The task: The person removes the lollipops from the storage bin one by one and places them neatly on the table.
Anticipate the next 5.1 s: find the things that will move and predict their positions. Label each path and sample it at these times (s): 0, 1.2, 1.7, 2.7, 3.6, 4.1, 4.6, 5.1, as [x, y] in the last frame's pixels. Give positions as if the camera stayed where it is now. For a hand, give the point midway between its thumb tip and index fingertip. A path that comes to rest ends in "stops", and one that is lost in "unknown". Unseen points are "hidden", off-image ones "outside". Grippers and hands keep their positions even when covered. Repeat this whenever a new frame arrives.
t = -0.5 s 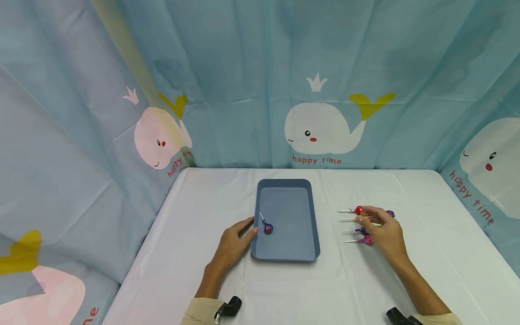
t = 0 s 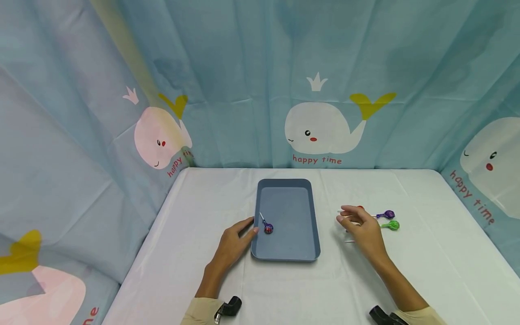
purple lollipop: [267, 227] [267, 227] [267, 227] [267, 227] [268, 225] [271, 223] [282, 222] [295, 220]
right hand: [336, 213] [294, 217] [281, 219] [267, 220] [261, 226] [266, 225] [275, 225] [289, 221]

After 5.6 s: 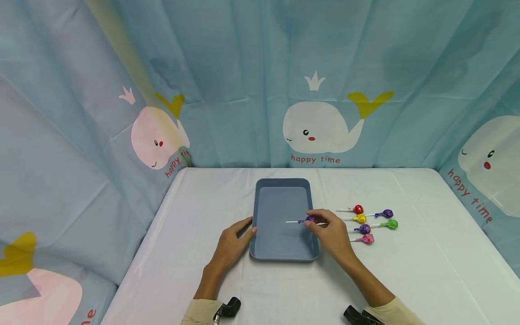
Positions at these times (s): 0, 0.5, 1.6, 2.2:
purple lollipop: [307, 220] [324, 221] [358, 225] [379, 228]
right hand: [302, 219] [320, 218] [355, 223] [377, 226]

